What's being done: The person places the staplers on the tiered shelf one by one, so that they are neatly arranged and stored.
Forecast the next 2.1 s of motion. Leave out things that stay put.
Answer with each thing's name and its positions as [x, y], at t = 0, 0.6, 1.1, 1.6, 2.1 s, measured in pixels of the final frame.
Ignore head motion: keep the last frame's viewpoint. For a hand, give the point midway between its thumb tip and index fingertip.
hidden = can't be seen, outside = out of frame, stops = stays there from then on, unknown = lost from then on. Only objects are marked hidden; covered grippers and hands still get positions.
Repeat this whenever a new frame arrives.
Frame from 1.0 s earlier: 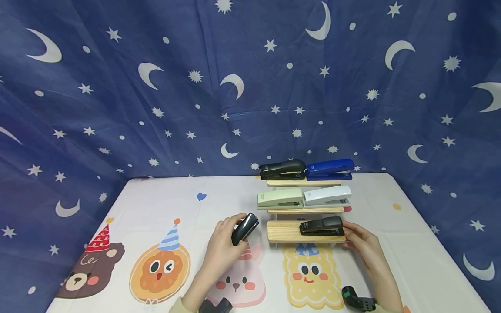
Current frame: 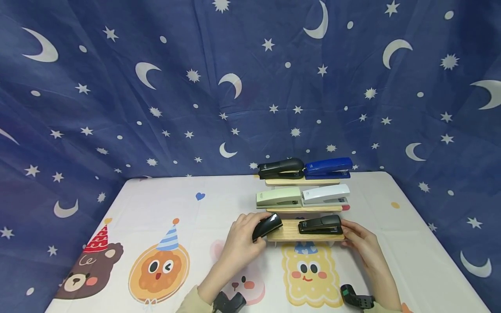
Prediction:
small glossy black stapler: [268, 227] [282, 227] stops
left hand: [265, 227] [278, 225] [282, 224] stops

